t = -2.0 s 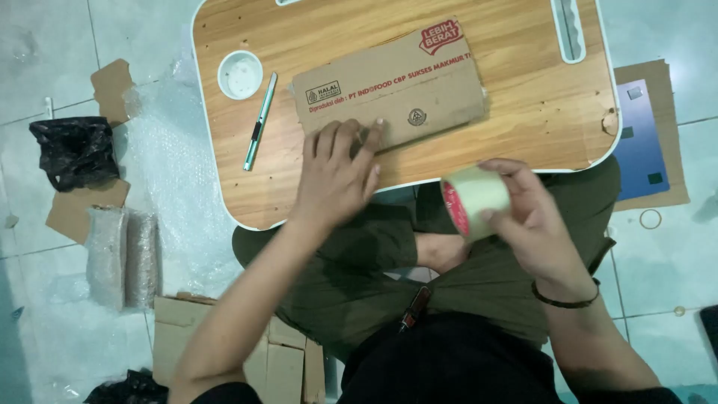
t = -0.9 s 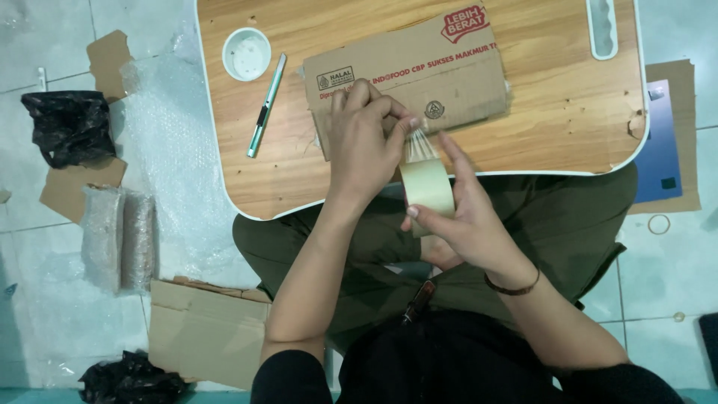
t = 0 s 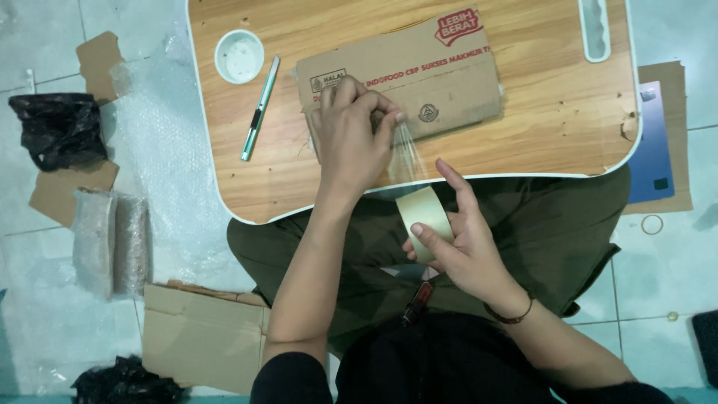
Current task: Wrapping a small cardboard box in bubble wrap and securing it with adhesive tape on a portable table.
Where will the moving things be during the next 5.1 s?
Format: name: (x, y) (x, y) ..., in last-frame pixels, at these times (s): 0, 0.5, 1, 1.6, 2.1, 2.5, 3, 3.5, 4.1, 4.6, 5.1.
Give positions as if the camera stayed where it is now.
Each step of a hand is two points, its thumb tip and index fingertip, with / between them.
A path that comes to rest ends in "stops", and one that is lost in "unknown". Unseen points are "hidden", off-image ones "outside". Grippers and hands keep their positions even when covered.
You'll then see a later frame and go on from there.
flat printed cardboard package: (399, 83) (397, 79) (409, 84) (412, 83) (405, 84) (421, 55) (391, 68) (391, 67) (393, 77) stops
roll of clear tape: (424, 221) (421, 216) (426, 215) (429, 217) (427, 216) (431, 175) (407, 116) (399, 92) (381, 68) (415, 115) (435, 138)
left hand: (398, 114)/(392, 118) (406, 113)/(387, 114) (394, 87)/(377, 69) (391, 159)/(413, 112) (373, 143)/(413, 102) (355, 103)/(386, 48) (328, 54)/(352, 42) (374, 136)/(340, 37) (372, 148)/(343, 46) (383, 142)/(336, 50) (385, 140)/(330, 50)
right hand: (417, 231)/(440, 159) (413, 218)/(438, 162) (418, 216)/(440, 163) (422, 224)/(442, 169) (422, 229)/(444, 169) (426, 187)/(463, 116) (404, 108)/(439, 43) (392, 64)/(420, 23) (359, 105)/(382, 17) (386, 110)/(414, 58) (403, 128)/(424, 92)

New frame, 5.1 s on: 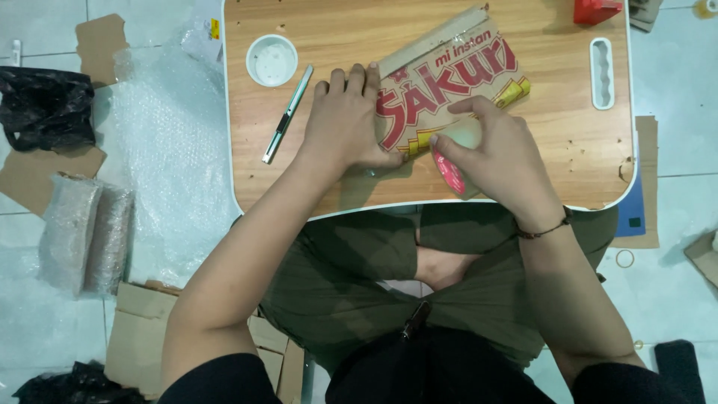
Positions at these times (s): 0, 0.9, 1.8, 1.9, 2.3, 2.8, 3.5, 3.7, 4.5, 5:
flat printed cardboard package: (424, 95) (427, 86) (422, 83) (422, 80) (420, 92) (414, 92) (415, 98) (415, 98) (415, 98) (426, 101)
roll of clear tape: (463, 157) (470, 152) (462, 152) (464, 152) (504, 135) (535, 140) (535, 144) (534, 144) (538, 144) (551, 143)
teal utility knife: (287, 114) (287, 114) (287, 114) (287, 114) (287, 114) (287, 114) (301, 101) (295, 94) (397, 80) (464, 71)
left hand: (403, 154)/(364, 64) (406, 149)/(359, 88) (418, 144)/(380, 71) (417, 144)/(381, 73) (430, 158)/(372, 88) (447, 142)/(388, 88) (300, 121)/(281, 105) (284, 122)/(282, 113) (495, 132)/(493, 132) (471, 101)/(434, 71)
right hand: (436, 144)/(456, 114) (445, 144)/(465, 116) (462, 113)/(454, 119) (464, 114)/(454, 121) (491, 120)/(495, 89) (508, 108)/(515, 111) (505, 110)/(511, 110) (505, 111)/(512, 109) (513, 113)/(515, 112) (523, 115)/(529, 115)

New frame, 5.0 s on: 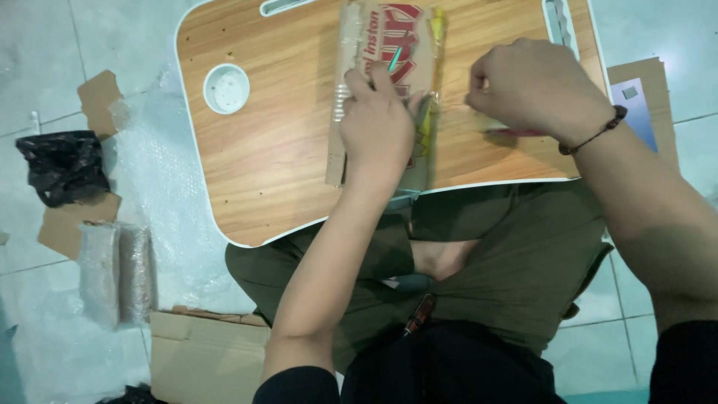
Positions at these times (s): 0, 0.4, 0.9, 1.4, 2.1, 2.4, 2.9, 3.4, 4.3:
flat printed cardboard package: (385, 95) (369, 100) (339, 116) (344, 113) (348, 102) (344, 102) (378, 103) (381, 107) (396, 121)
roll of clear tape: (516, 118) (559, 113) (502, 78) (505, 84) (515, 81) (508, 85) (500, 114) (497, 191) (382, 244)
teal utility knife: (393, 65) (370, 75) (326, 89) (299, 106) (233, 149) stops
left hand: (419, 90)/(372, 68) (397, 93)/(352, 80) (382, 117)/(309, 97) (312, 132)/(262, 111) (396, 175)/(372, 107) (396, 175)/(415, 135) (368, 192)/(317, 129) (343, 153)/(311, 100) (376, 256)/(344, 182)
right hand: (479, 94)/(489, 91) (529, 81)/(552, 82) (458, 105)/(462, 92) (453, 108)/(455, 87) (467, 98)/(468, 86) (462, 101)/(461, 87) (476, 122)/(486, 99) (502, 187)/(513, 167) (382, 248)/(380, 207)

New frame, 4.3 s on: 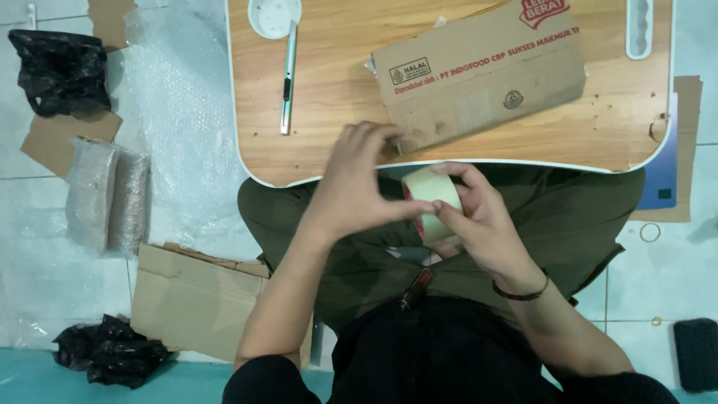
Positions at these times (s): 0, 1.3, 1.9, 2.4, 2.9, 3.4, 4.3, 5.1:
flat printed cardboard package: (480, 73) (483, 77) (487, 79) (483, 77) (487, 76) (487, 96) (488, 108) (507, 109)
roll of clear tape: (433, 204) (438, 201) (438, 194) (438, 194) (446, 199) (439, 219) (427, 210) (436, 206)
left hand: (429, 214)/(404, 134) (420, 123)/(414, 125) (422, 119)/(399, 66) (439, 120)/(400, 75) (440, 116)/(442, 67) (435, 134)/(443, 87) (398, 183)/(445, 123) (402, 150)/(436, 122)
right hand: (432, 209)/(433, 167) (427, 209)/(459, 137) (428, 195)/(456, 122) (430, 195)/(457, 127) (436, 216)/(468, 149) (429, 240)/(456, 193) (416, 233)/(449, 199) (427, 234)/(478, 215)

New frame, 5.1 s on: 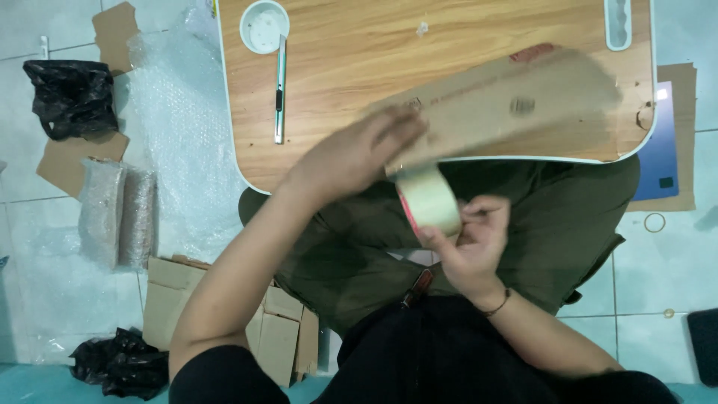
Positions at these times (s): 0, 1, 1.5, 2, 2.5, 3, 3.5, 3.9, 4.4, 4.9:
flat printed cardboard package: (491, 107) (421, 65) (393, 23) (406, 19) (401, 28) (402, 27) (403, 26) stops
roll of clear tape: (427, 204) (401, 50) (391, 72) (390, 75) (435, 73) (473, 74) (499, 69) (515, 66) (524, 79) (527, 95)
left hand: (392, 150)/(424, 122) (376, 102)/(365, 112) (378, 147)/(348, 49) (394, 128)/(390, 41) (389, 135)/(393, 45) (388, 135)/(394, 45) (386, 135)/(390, 46) (383, 134)/(387, 50) (379, 136)/(387, 51) (376, 139)/(386, 51)
right hand: (419, 232)/(469, 212) (396, 65)/(390, 4) (399, 107)/(380, 35) (392, 111)/(379, 50) (453, 105)/(433, 43) (505, 101)/(460, 45) (520, 67)/(504, 32) (513, 88)/(499, 39) (508, 103)/(512, 48) (486, 62)/(491, 50)

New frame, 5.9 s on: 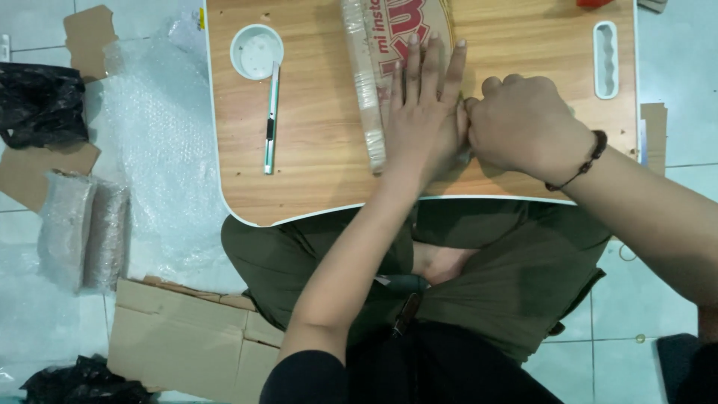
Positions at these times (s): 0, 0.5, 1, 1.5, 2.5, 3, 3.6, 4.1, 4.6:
flat printed cardboard package: (404, 67) (403, 61) (390, 57) (390, 58) (431, 70) (431, 70) (431, 70) (431, 70) (411, 76)
roll of clear tape: (515, 131) (513, 129) (521, 133) (515, 143) (512, 142) (511, 145) (515, 148) (519, 151) (529, 148)
teal utility knife: (271, 119) (271, 119) (271, 119) (271, 119) (305, 101) hidden hidden hidden (415, 85)
left hand: (468, 101)/(455, 43) (437, 99)/(438, 53) (419, 97)/(418, 51) (409, 102)/(413, 59) (308, 130)/(295, 111) (442, 142)/(433, 147) (457, 133)/(447, 135) (449, 142)/(440, 147) (445, 114)/(403, 83)
right hand: (476, 127)/(492, 116) (475, 130)/(483, 99) (501, 127)/(490, 108) (487, 128)/(483, 120) (466, 116)/(472, 118) (468, 116)/(477, 118) (475, 122)/(473, 126) (471, 124)/(476, 128) (479, 121)/(489, 117)

